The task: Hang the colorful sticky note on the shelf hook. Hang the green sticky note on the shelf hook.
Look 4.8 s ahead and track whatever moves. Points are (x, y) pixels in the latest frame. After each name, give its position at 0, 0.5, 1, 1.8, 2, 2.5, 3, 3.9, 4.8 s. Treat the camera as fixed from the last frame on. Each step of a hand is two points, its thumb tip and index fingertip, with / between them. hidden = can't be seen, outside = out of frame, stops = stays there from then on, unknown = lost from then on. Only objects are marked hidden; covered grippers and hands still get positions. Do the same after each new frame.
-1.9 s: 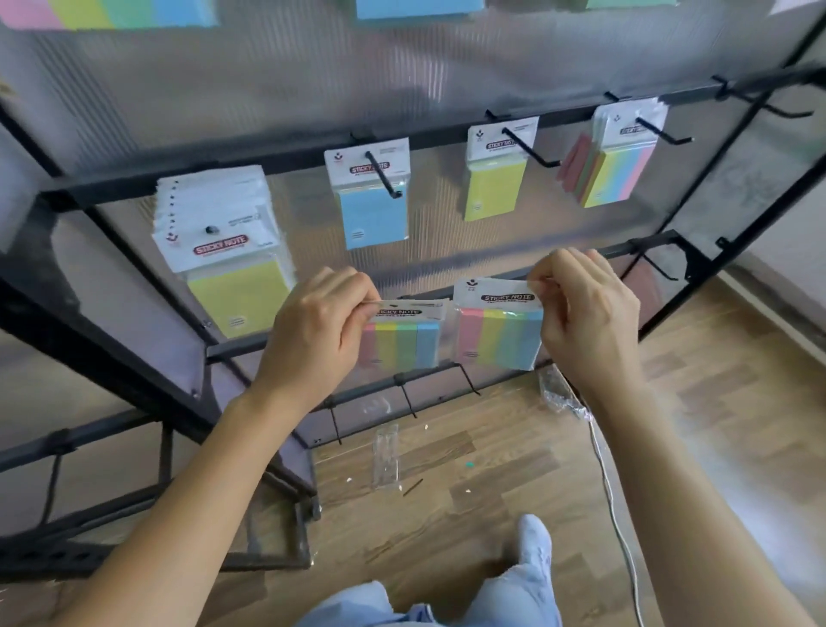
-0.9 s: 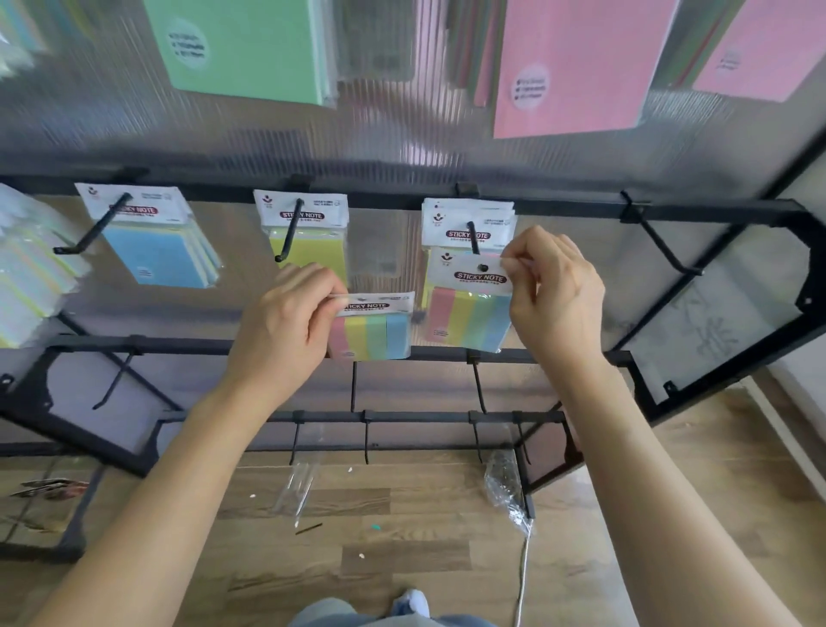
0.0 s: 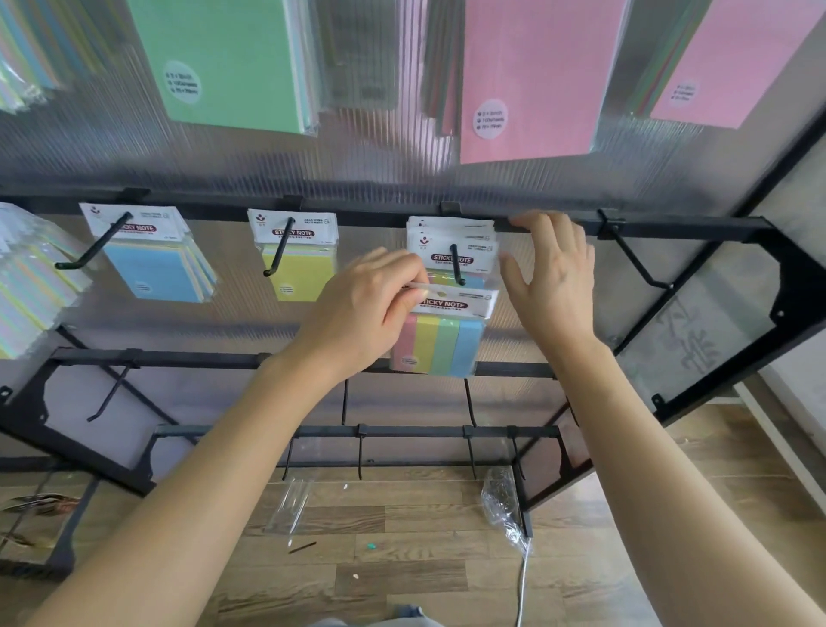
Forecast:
colorful striped sticky note pack: (441, 331) (470, 318) (463, 313) (454, 289) (454, 286) (432, 306) stops
left hand: (421, 282)/(412, 295) (448, 274)/(443, 284) (449, 271)/(444, 284) (432, 245)/(425, 254) (428, 253)/(414, 240) (251, 412)/(240, 362) outside outside outside
right hand: (508, 253)/(517, 225) (554, 296)/(544, 262) (560, 312)/(550, 279) (541, 323)/(537, 268) (529, 340)/(521, 282) (349, 407)/(332, 348) outside outside outside

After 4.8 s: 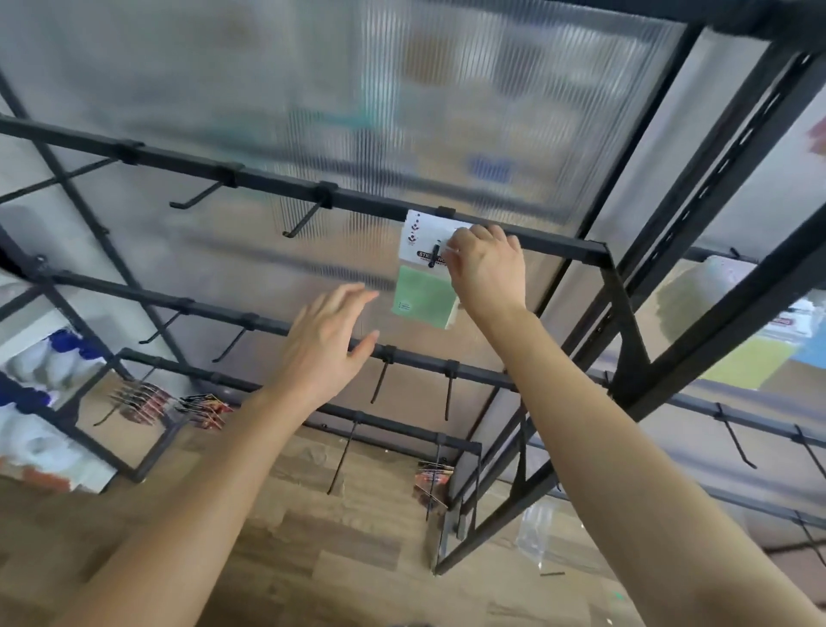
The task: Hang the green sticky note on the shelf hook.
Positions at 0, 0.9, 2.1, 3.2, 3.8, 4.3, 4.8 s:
green sticky note pack: (427, 279) (458, 349) (547, 429) outside outside outside outside
green sticky note pack: hidden (433, 269) (465, 374) outside outside outside outside
left hand: (373, 332)/(372, 293) (406, 256)/(427, 219) (453, 341)/(442, 350) outside outside outside outside
right hand: (455, 245)/(458, 244) (491, 312)/(488, 326) (607, 408)/(597, 419) outside outside outside outside

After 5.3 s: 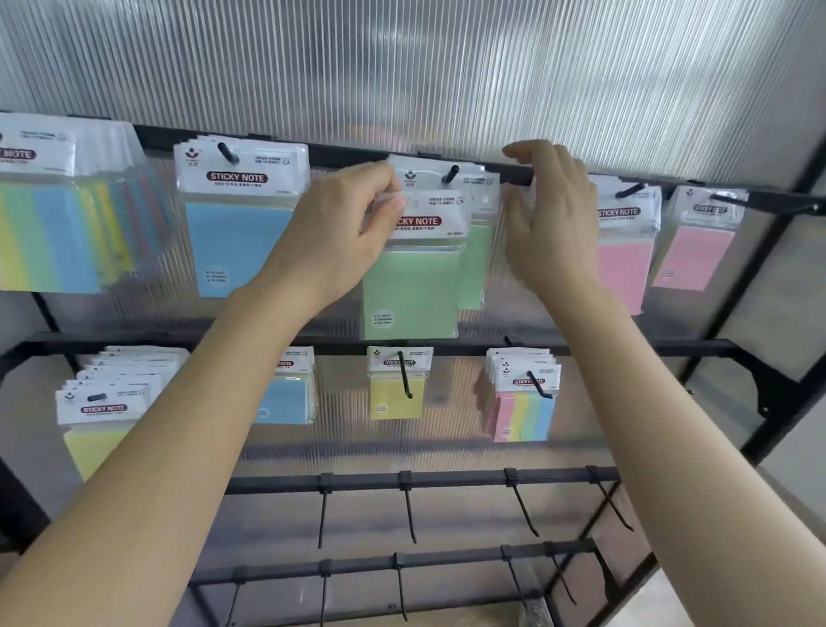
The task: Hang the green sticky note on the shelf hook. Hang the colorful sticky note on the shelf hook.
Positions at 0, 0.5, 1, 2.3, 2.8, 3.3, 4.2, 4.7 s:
green sticky note pack: (414, 266) (447, 236) (429, 289) stops
left hand: (401, 194)/(389, 217) (441, 155)/(435, 180) (423, 188)/(408, 154) outside outside outside outside outside
right hand: (513, 191)/(510, 160) (544, 238)/(532, 182) (525, 278)/(515, 227) outside outside outside outside outside

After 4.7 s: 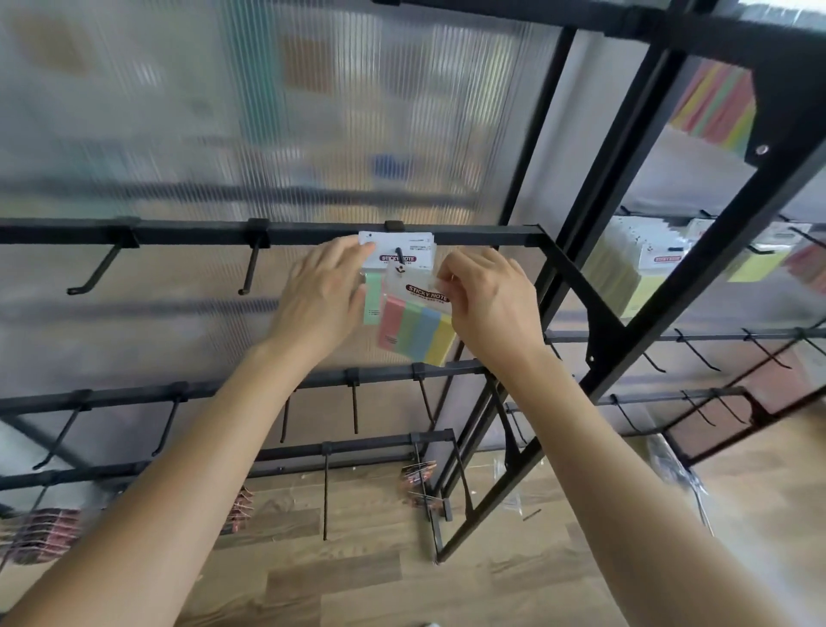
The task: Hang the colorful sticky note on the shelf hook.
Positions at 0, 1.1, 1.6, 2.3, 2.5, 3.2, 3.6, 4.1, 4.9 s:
colorful striped sticky note pack: (419, 317) (469, 337) (517, 392) (783, 483) outside outside outside outside outside
colorful striped sticky note pack: (383, 274) (409, 319) (441, 366) (663, 460) (733, 454) (803, 364) (793, 314) (787, 301) (807, 306)
left hand: (361, 281)/(367, 237) (395, 279)/(395, 285) (429, 336)/(421, 343) (684, 424)/(682, 440) (762, 430)/(774, 446) outside outside outside outside
right hand: (450, 279)/(449, 288) (506, 303)/(501, 317) (555, 365)/(550, 374) outside outside outside outside outside outside

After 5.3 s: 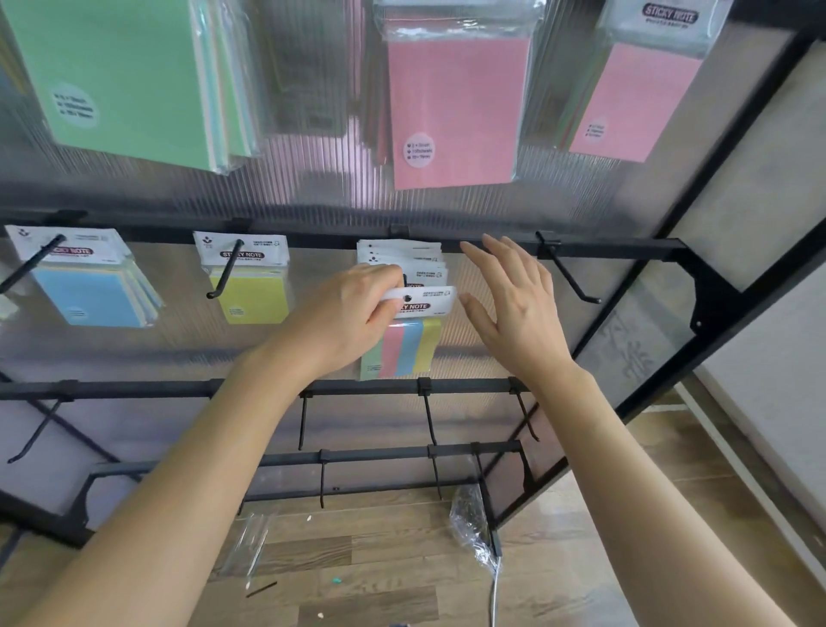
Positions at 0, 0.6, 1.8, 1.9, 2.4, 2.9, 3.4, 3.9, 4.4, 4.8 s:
left hand: (396, 294)/(384, 304) (398, 293)/(388, 305) (252, 405)/(233, 349) (186, 439)/(170, 382) outside unknown
right hand: (466, 288)/(469, 249) (475, 308)/(474, 270) (361, 413)/(346, 364) (297, 435)/(283, 382) outside outside outside outside outside outside

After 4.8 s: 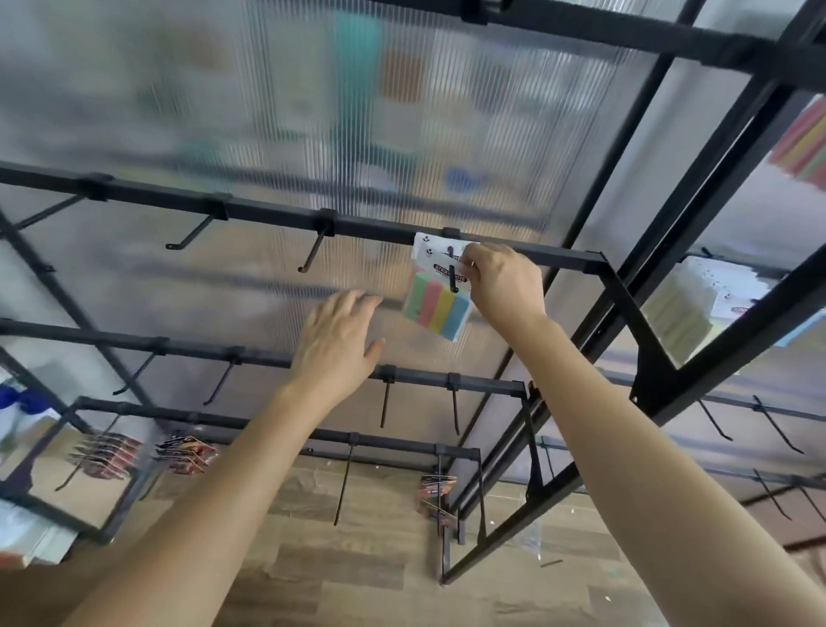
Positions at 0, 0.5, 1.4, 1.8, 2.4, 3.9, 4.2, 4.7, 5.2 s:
colorful striped sticky note pack: (440, 293) (453, 322) (482, 344) (516, 350) (564, 444) outside outside outside outside
colorful striped sticky note pack: hidden (442, 263) (454, 280) (452, 325) (485, 421) outside outside outside outside
left hand: (384, 333)/(378, 285) (401, 288)/(418, 240) (445, 238)/(440, 237) (441, 282)/(437, 288) (468, 379)/(465, 387) outside outside outside outside
right hand: (472, 262)/(472, 270) (494, 288)/(492, 299) (506, 310)/(511, 318) (554, 315)/(549, 332) (615, 418)/(607, 432) outside outside outside outside

